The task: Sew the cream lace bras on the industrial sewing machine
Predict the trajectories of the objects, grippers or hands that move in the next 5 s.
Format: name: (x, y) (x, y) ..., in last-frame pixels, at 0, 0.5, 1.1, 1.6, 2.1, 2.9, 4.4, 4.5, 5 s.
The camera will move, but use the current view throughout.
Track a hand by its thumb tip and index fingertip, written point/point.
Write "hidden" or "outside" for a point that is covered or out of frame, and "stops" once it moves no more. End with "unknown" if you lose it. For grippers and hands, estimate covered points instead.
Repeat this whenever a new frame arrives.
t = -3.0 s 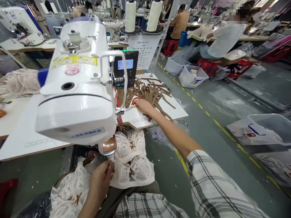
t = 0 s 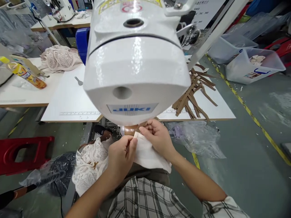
cream lace bra with brown straps: (149, 153) (145, 140) (150, 138) (151, 137) (152, 137) (148, 146) (142, 161) (144, 165) (145, 168)
left hand: (134, 139)/(134, 143) (128, 134)/(130, 128) (129, 135)/(130, 129) (129, 136)/(131, 131) (129, 138)/(131, 134) (123, 140)/(127, 137) (136, 161)/(136, 160) (139, 162)/(137, 166) (143, 165)/(145, 164)

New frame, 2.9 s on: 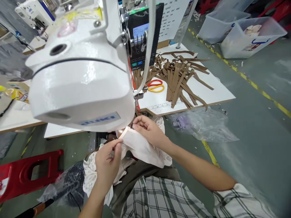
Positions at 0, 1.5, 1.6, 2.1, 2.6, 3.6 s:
cream lace bra with brown straps: (143, 147) (140, 162) (143, 166) (145, 169) (144, 163) (164, 171)
left hand: (118, 145)/(122, 141) (134, 163)/(135, 163) (138, 164)/(137, 168) (141, 167)/(145, 165) (123, 161)/(125, 161) unknown
right hand: (133, 125)/(134, 124) (143, 172)/(140, 173) (140, 160)/(140, 162) (136, 150)/(143, 155) (159, 140)/(161, 134) (154, 177)/(147, 172)

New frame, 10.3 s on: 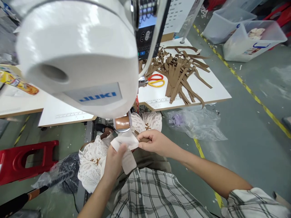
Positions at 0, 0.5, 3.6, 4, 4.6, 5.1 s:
cream lace bra with brown straps: (126, 147) (116, 135) (140, 125) (132, 130) (126, 139) (147, 143)
left hand: (123, 143)/(127, 140) (120, 158)/(113, 137) (128, 135)/(125, 119) (127, 135)/(121, 120) (144, 155)/(131, 137) (138, 151)/(141, 148)
right hand: (139, 144)/(140, 146) (127, 129)/(130, 130) (124, 103)/(122, 98) (132, 106)/(130, 99) (134, 134)/(133, 133) (140, 153)/(145, 159)

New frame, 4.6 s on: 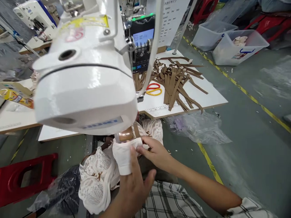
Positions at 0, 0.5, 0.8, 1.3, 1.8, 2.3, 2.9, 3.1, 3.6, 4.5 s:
red and yellow scissors: (152, 90) (152, 90) (152, 90) (152, 90) (152, 90) (161, 118) (145, 166) (149, 166) (137, 166) hidden
cream lace bra with brown straps: (129, 153) (150, 156) (139, 148) (136, 147) (139, 142) (133, 149) (132, 153) (130, 155) (127, 153) (128, 153)
left hand: (148, 169)/(134, 151) (142, 166)/(144, 161) (134, 152)/(136, 163) (132, 156)/(134, 164) (130, 149)/(131, 156) (121, 150)/(126, 153) (125, 154)/(127, 157) (121, 152)/(122, 160) (121, 152)/(124, 158) (129, 158)/(131, 166)
right hand: (137, 147)/(136, 145) (144, 167)/(150, 173) (141, 152)/(138, 153) (135, 154)/(133, 152) (151, 112)/(145, 110) (162, 117)/(160, 112) (150, 165)/(145, 156) (155, 167)/(149, 157) (142, 166)/(137, 155) (138, 155)/(134, 152)

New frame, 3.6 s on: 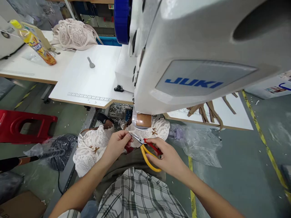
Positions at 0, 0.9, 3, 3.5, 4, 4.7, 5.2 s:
red and yellow scissors: (147, 151) hidden hidden (190, 89) stops
cream lace bra with brown straps: (139, 136) (139, 137) (139, 127) (147, 125) (151, 124) (153, 125) (162, 140)
left hand: (134, 133)/(133, 140) (141, 141)/(140, 149) (140, 136)/(139, 118) (141, 136)/(142, 118) (143, 135)/(138, 118) (141, 131)/(134, 113) (155, 174)/(151, 147)
right hand: (148, 153)/(145, 142) (149, 142)/(144, 138) unknown

